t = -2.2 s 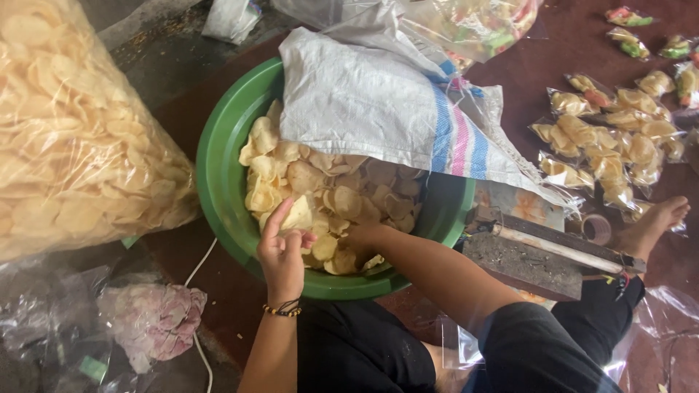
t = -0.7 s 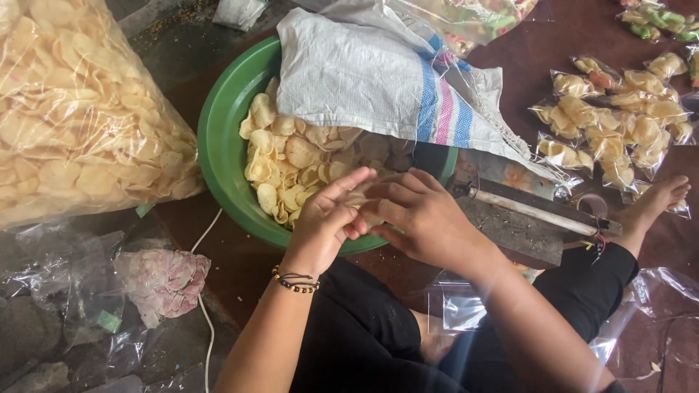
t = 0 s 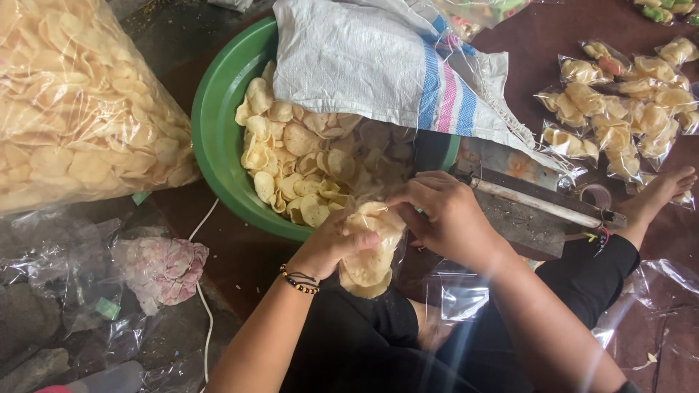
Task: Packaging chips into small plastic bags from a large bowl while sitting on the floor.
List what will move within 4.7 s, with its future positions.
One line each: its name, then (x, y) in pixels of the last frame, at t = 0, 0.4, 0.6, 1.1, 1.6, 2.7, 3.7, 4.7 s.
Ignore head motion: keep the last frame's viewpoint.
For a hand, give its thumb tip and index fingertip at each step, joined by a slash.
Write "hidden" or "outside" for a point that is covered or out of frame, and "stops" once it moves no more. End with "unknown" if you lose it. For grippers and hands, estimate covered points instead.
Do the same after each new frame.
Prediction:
small clear plastic bag of chips: (369, 249) (354, 252) (356, 256) (392, 250) (433, 278) (444, 253) (415, 288) (563, 80)
left hand: (380, 238)/(381, 218) (361, 251)/(367, 203) (350, 242)/(360, 214) (371, 229)/(376, 225) (453, 257)/(466, 241) (470, 192)/(468, 194) (458, 264)/(455, 232) (433, 310)/(428, 311)
right hand: (400, 201)/(392, 203) (388, 223)/(385, 208) (380, 212)/(374, 216) (437, 231)/(436, 235) (509, 291)/(510, 282) (530, 210)/(528, 213) (492, 321)/(487, 270) (483, 292)/(474, 267)

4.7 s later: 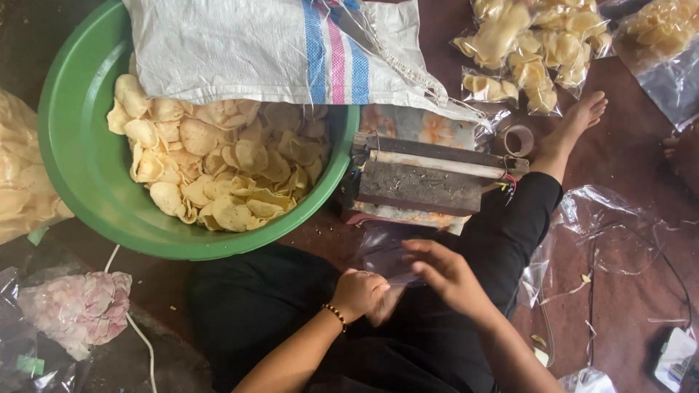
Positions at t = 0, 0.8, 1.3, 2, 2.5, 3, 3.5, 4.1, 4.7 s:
small clear plastic bag of chips: (388, 260) (361, 250) (318, 247) (161, 191) (148, 184) (171, 196) (169, 198) (250, 191) (261, 195)
handful of pale yellow chips: hidden hidden hidden hidden hidden hidden hidden (236, 149) (259, 167)
left hand: (387, 286)/(383, 287) (322, 257)/(329, 238) (315, 298)/(320, 258) (97, 197)/(95, 183) (138, 179)/(135, 172) (131, 189)/(137, 181) (130, 188)/(128, 182) (228, 192)/(238, 183) (249, 187)/(247, 163)
right hand: (418, 270)/(409, 244) (395, 243)/(388, 242) (347, 249)/(344, 250) (302, 176)/(302, 145) (260, 151)/(239, 138) (261, 179)/(234, 161) (270, 199)/(257, 185) (234, 156)/(220, 120) (262, 166)/(246, 136)

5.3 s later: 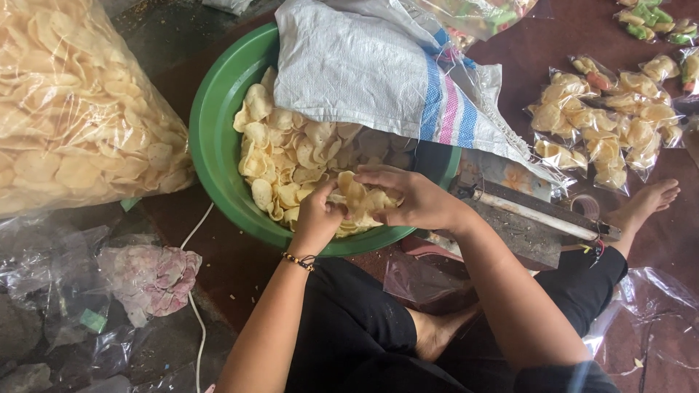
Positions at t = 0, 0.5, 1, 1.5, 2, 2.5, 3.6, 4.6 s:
small clear plastic bag of chips: (354, 210) (358, 209) (355, 205) (347, 204) (302, 186) (297, 181) (390, 274) (400, 296)
handful of pale yellow chips: (366, 196) (367, 195) (359, 197) (350, 195) hidden hidden hidden hidden
large pale yellow chip: hidden hidden hidden hidden hidden hidden (441, 207) (414, 251)
left hand: (341, 210)/(346, 184) (350, 209)/(353, 177) (349, 210)/(352, 179) (335, 206)/(339, 173) (315, 198)/(306, 169) (307, 197)/(293, 165) (388, 283)/(396, 227) (402, 308)/(402, 276)
right hand: (377, 220)/(355, 181) (374, 214)/(365, 183) (379, 195)/(364, 183) (356, 210)/(348, 182) (315, 130)/(305, 124) (348, 188)/(353, 179) (471, 206)/(467, 184) (431, 243)/(420, 231)

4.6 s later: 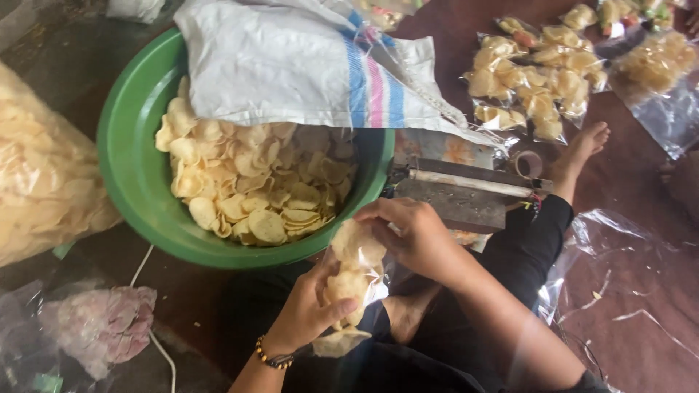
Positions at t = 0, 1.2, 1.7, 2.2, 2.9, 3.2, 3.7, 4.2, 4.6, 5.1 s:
small clear plastic bag of chips: (352, 293) (343, 276) (361, 289) (367, 292) (375, 272) (378, 259) (400, 264) (440, 256) (448, 267) (459, 239)
large pale yellow chip: (357, 245) (329, 247) (347, 259) (360, 255) hidden hidden hidden hidden hidden hidden
left hand: (356, 303)/(356, 269) (346, 261)/(348, 240) (360, 317)/(363, 263) (374, 315)/(368, 273) (371, 267)/(367, 231) (352, 231)/(361, 218) (373, 233)/(367, 230) (416, 240)/(421, 218) (421, 238)/(431, 228) (437, 215)/(438, 216)
right hand: (374, 234)/(359, 223) (339, 233)/(328, 235) (367, 257)/(356, 253) (371, 255)/(361, 249) (386, 242)/(382, 223) (406, 234)/(405, 236) (449, 243)/(445, 241) (492, 259)/(487, 251) (485, 268)/(495, 265) (486, 227)/(483, 228)

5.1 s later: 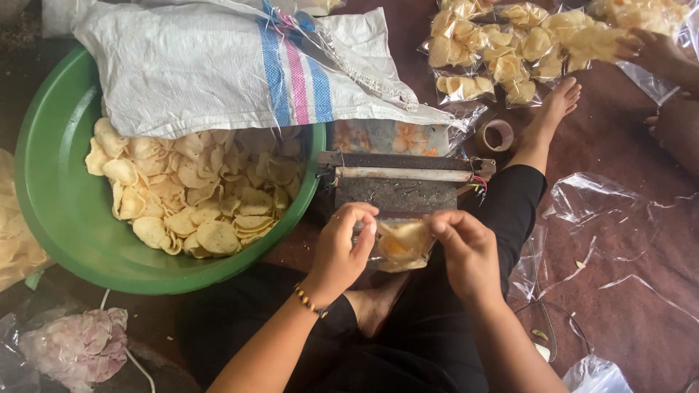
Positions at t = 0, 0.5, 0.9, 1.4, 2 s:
small clear plastic bag of chips: (401, 242) (388, 229) (389, 228) (386, 238) (360, 306)
left hand: (372, 220)/(374, 221) (366, 181)/(369, 183) (365, 176)/(369, 178) (367, 206)/(372, 205) (322, 290)/(326, 283)
right hand: (430, 224)/(427, 225) (425, 181)/(423, 183) (426, 179)/(426, 180) (424, 203)/(426, 193) (445, 256)/(437, 260)

